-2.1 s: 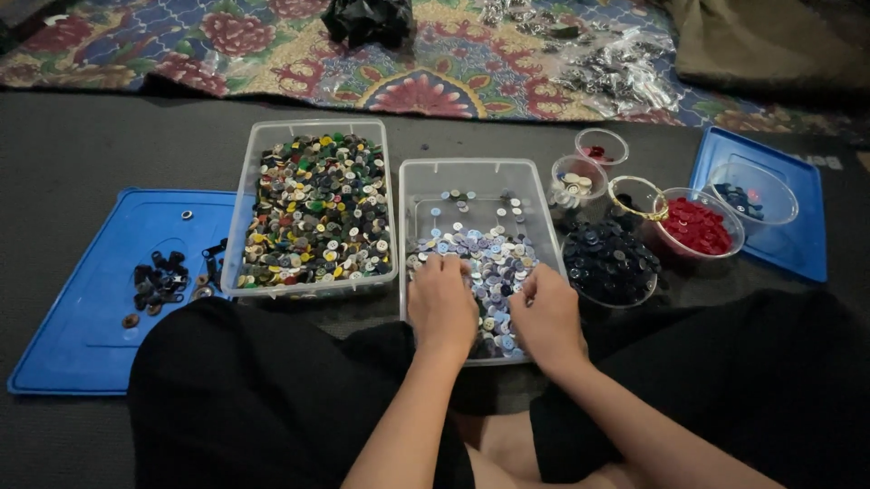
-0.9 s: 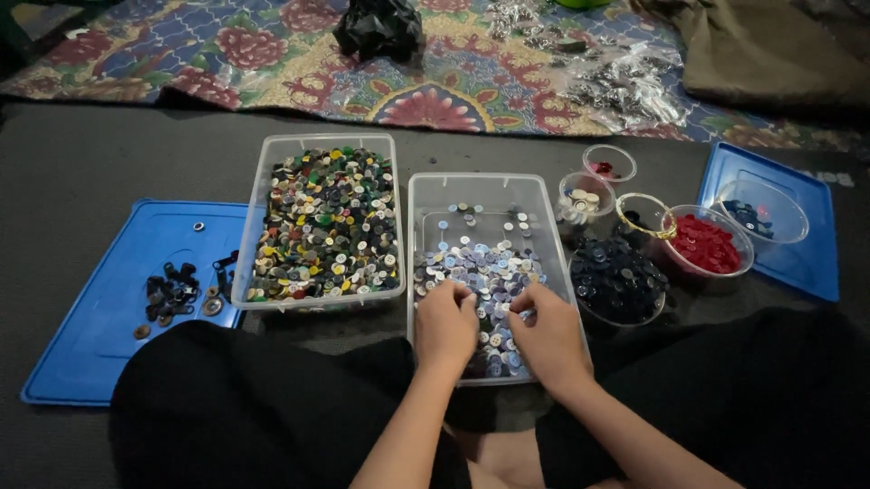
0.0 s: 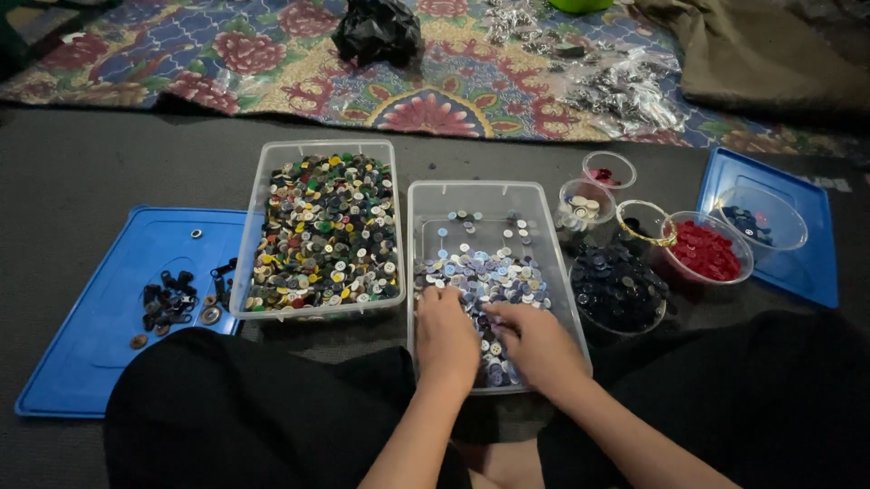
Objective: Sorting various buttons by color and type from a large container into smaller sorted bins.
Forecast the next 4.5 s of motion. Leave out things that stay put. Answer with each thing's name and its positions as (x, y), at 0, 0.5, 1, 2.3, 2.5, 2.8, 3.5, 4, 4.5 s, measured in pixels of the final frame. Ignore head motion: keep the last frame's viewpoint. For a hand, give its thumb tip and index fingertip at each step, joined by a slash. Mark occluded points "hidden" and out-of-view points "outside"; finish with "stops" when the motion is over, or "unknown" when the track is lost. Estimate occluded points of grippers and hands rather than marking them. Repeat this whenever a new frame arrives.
small dark button: hidden hidden hidden hidden hidden hidden hidden (501, 303) (522, 309)
left hand: (456, 320)/(459, 300) (468, 313)/(469, 301) (489, 302)/(490, 291) (502, 293)/(490, 279) (504, 293)/(492, 279) (500, 291)/(491, 280) (478, 339)/(482, 335) (492, 302)/(489, 312) (511, 319)/(515, 307)
right hand: (497, 333)/(486, 315) (497, 333)/(483, 324) (500, 321)/(498, 317) (519, 291)/(510, 294) (515, 292)/(509, 291) (522, 295)/(514, 286) (539, 285)/(522, 290) (513, 304)/(504, 313) (516, 293)/(506, 303)

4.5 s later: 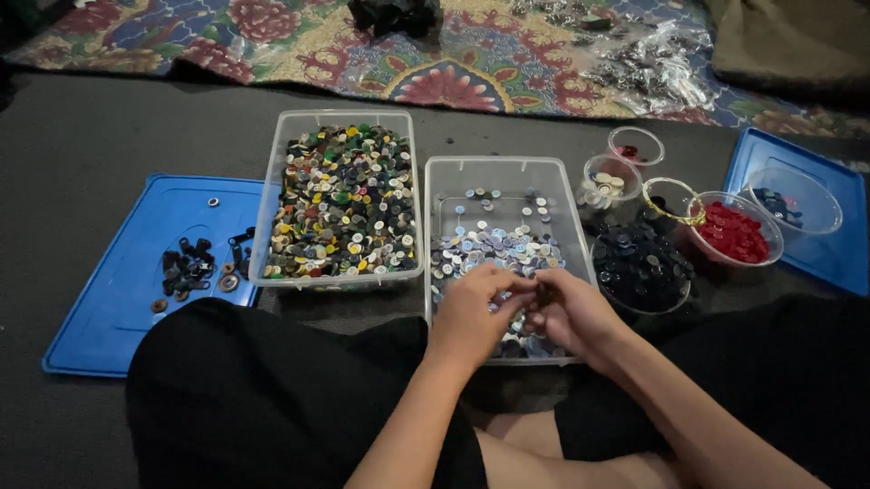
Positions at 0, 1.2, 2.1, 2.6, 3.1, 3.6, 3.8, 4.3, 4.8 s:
left hand: (528, 299)/(532, 287) (491, 301)/(490, 299) (497, 306)/(503, 296) (489, 310)/(488, 307) (510, 277)/(497, 291) (474, 239)/(481, 271) (470, 248)/(492, 259) (494, 302)/(499, 306) (478, 270)/(487, 282)
right hand: (533, 273)/(522, 284) (548, 311)/(542, 307) (552, 274)/(559, 295) (575, 261)/(555, 272) (551, 263)/(532, 283) (506, 314)/(507, 304) (508, 318)/(509, 309) (516, 306)/(515, 306) (572, 251)/(570, 268)

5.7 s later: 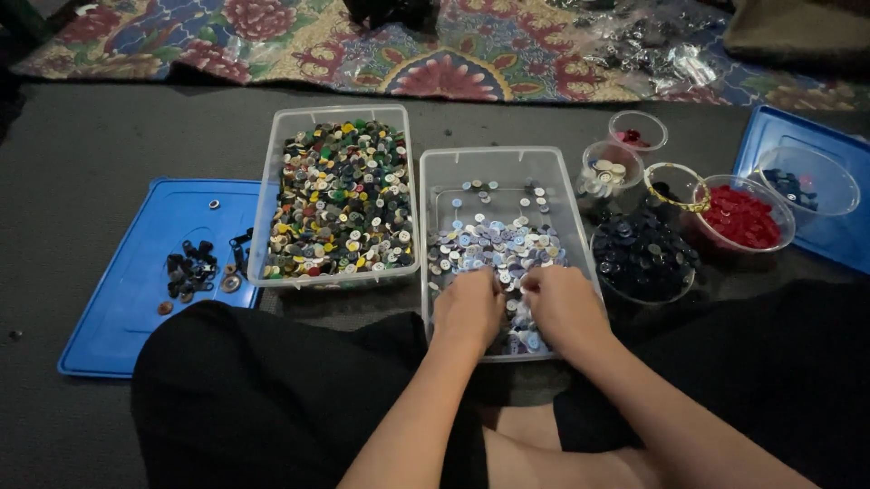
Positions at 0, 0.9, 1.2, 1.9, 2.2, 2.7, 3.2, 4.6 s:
left hand: (500, 296)/(495, 300) (486, 239)/(477, 266) (482, 246)/(462, 262) (493, 270)/(508, 273) (494, 269)/(496, 264) (474, 252)/(481, 269) (492, 256)/(488, 259) (484, 288)/(480, 288)
right hand: (528, 295)/(527, 292) (540, 247)/(528, 250) (537, 251)/(524, 255) (527, 266)/(530, 287) (545, 253)/(534, 266) (534, 266)/(521, 274) (544, 266)/(526, 266) (530, 289)/(532, 293)

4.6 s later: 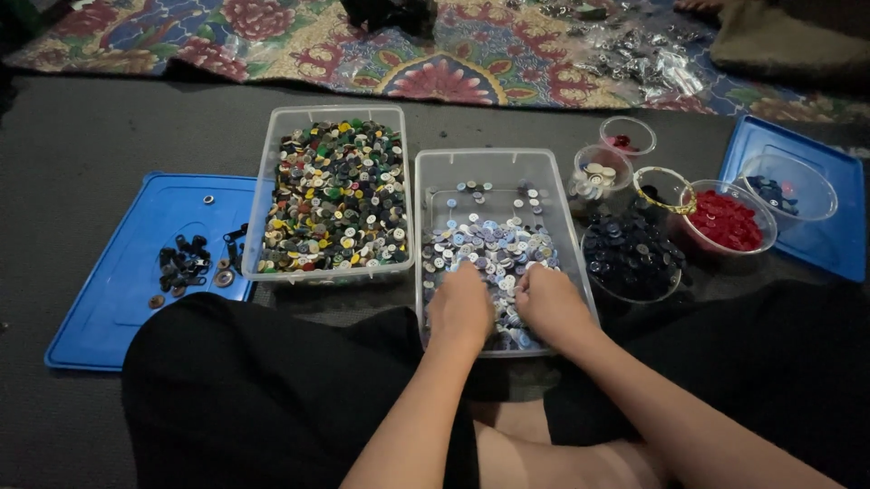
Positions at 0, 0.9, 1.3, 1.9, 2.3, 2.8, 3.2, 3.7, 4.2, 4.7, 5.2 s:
left hand: (478, 290)/(474, 290) (512, 268)/(511, 276) (476, 254)/(489, 258) (499, 305)/(495, 306) (468, 305)/(460, 269) (499, 321)/(494, 320) (477, 311)/(491, 304) (478, 311)/(479, 313) (484, 290)/(486, 296) (473, 283)/(474, 283) (475, 302)/(484, 280)
right hand: (523, 292)/(525, 296) (521, 253)/(515, 265) (529, 259)/(518, 269) (527, 302)/(528, 299) (531, 286)/(527, 274) (524, 321)/(519, 313) (514, 327)/(511, 315) (516, 317)/(511, 319) (506, 313)/(504, 292) (528, 281)/(523, 266) (509, 315)/(503, 304)

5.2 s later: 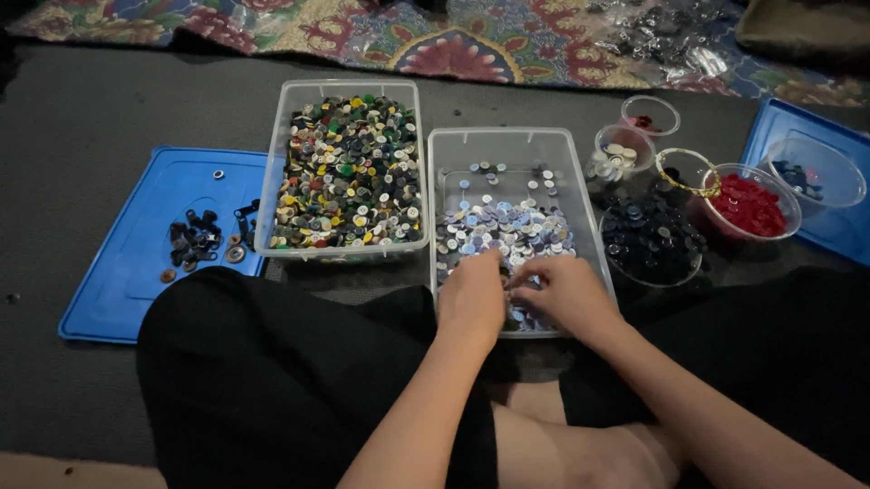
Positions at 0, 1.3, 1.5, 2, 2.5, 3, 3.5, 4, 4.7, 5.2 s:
left hand: (487, 284)/(495, 262) (482, 309)/(485, 305) (480, 307)/(482, 305) (478, 292)/(482, 275) (483, 286)/(473, 266) (512, 267)/(505, 277) (497, 247)/(508, 259) (469, 233)/(470, 251) (502, 261)/(501, 271) (559, 239)/(555, 233)
right hand: (519, 298)/(513, 287) (523, 296)/(515, 289) (524, 325)/(522, 311) (541, 299)/(534, 286) (511, 275)/(507, 268) (567, 234)/(563, 241) (563, 257)/(545, 264) (528, 283)/(531, 281) (525, 293)/(527, 279) (523, 286)/(533, 282)

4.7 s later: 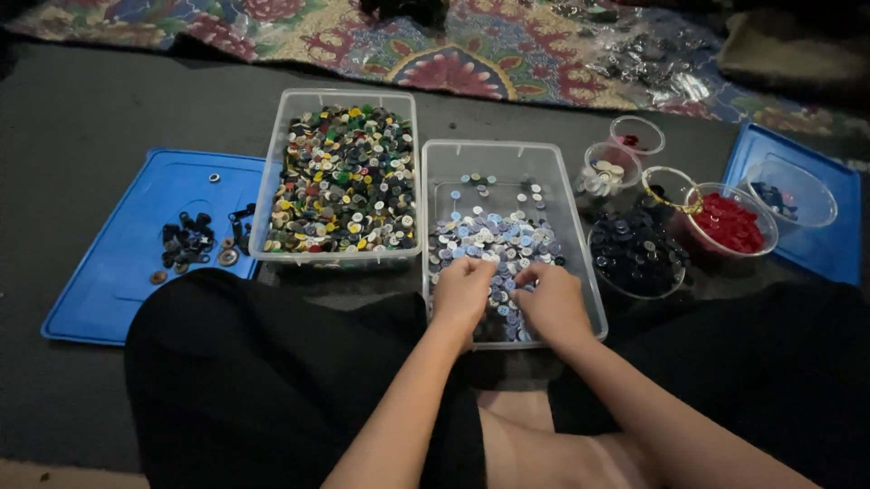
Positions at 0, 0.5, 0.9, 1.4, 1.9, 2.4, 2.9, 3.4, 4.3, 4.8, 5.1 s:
left hand: (492, 268)/(492, 278) (548, 248)/(544, 243) (546, 250)/(549, 251) (495, 191)/(495, 204) (476, 256)/(471, 264) (510, 298)/(491, 299) (480, 294)/(484, 277) (502, 309)/(506, 304) (482, 316)/(489, 319) (497, 315)/(496, 329) (520, 289)/(517, 299)
right hand: (514, 300)/(516, 287) (512, 293)/(522, 290) (518, 313)/(520, 320) (504, 281)/(504, 282) (532, 222)/(543, 256) (515, 284)/(514, 300) (528, 274)/(531, 288) (526, 319)/(516, 315) (551, 325)/(552, 321) (553, 336)/(557, 333) (536, 256)/(528, 274)

